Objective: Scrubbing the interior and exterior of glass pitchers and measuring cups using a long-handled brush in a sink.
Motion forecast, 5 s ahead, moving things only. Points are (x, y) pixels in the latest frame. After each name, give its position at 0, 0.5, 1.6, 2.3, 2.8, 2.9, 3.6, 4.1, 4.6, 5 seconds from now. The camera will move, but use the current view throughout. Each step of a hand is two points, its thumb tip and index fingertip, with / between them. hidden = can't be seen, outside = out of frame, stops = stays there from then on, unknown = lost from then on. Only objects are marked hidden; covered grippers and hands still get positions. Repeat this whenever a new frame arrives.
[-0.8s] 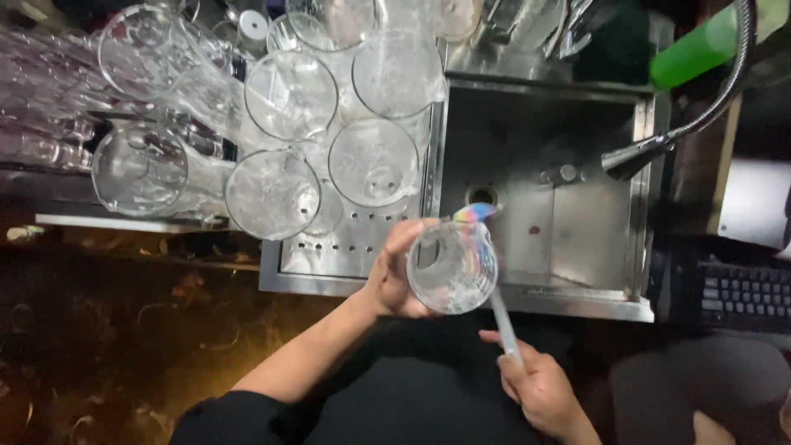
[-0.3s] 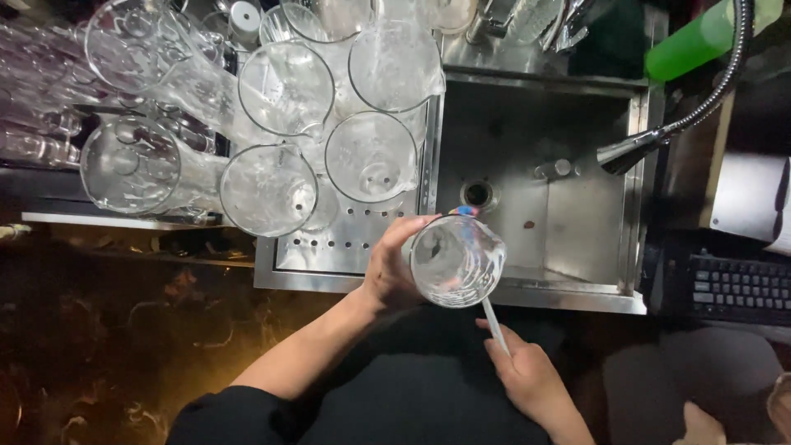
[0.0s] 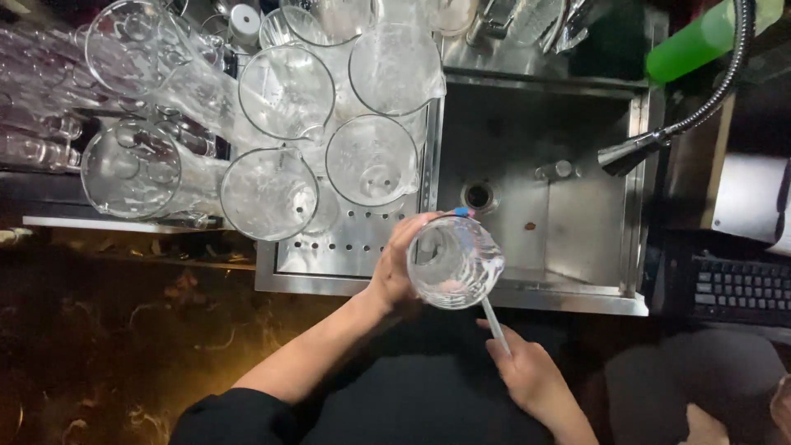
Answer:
clear glass pitcher: (451, 261) (442, 261) (448, 267) (369, 293) (344, 251) stops
long-handled rainbow sponge brush: (484, 297) (500, 268) (477, 281) (479, 245) (492, 244) (494, 244) (487, 231) (539, 230) (662, 125) (666, 30)
left hand: (454, 280)/(424, 220) (437, 305)/(419, 223) (453, 295)/(422, 233) (370, 304)/(348, 263) (368, 272)/(327, 239) (367, 267)/(327, 236) (301, 294)/(309, 287) (334, 298)/(335, 296) (409, 289)/(410, 305) (441, 272)/(439, 282)
right hand: (495, 342)/(482, 323) (503, 348)/(486, 324) (489, 335)/(479, 319) (502, 315)/(492, 295) (518, 309)/(515, 292) (518, 311)/(515, 294) (509, 304)/(511, 291) (552, 290)/(549, 277) (598, 186)/(587, 189) (604, 93)/(614, 82)

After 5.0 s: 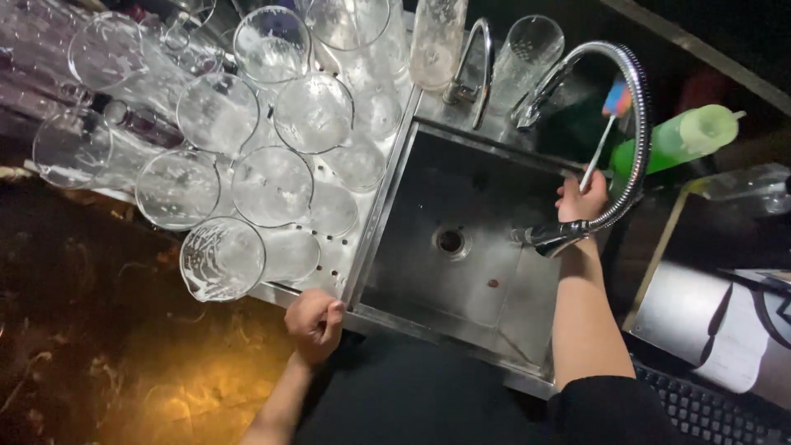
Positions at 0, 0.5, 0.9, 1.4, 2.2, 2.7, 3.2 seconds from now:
clear glass pitcher: (241, 257) (241, 257) (241, 257) (241, 257) (399, 262) (418, 244) (415, 240)
flexible chrome faucet with spray head: (643, 136) (643, 136) (643, 136) (573, 146) (643, 136) (629, 128) (615, 108)
left hand: (340, 302)/(342, 312) (382, 297)/(378, 304) (371, 309)/(365, 317) (279, 285)/(245, 275) (419, 296)/(420, 302) (440, 266)/(438, 265) (430, 261)/(429, 262)
right hand: (571, 174)/(585, 166) (563, 226)/(575, 211) (543, 251)/(553, 227) (529, 226)/(527, 198) (600, 233)/(567, 217) (513, 153)/(509, 121) (525, 211)/(526, 198)

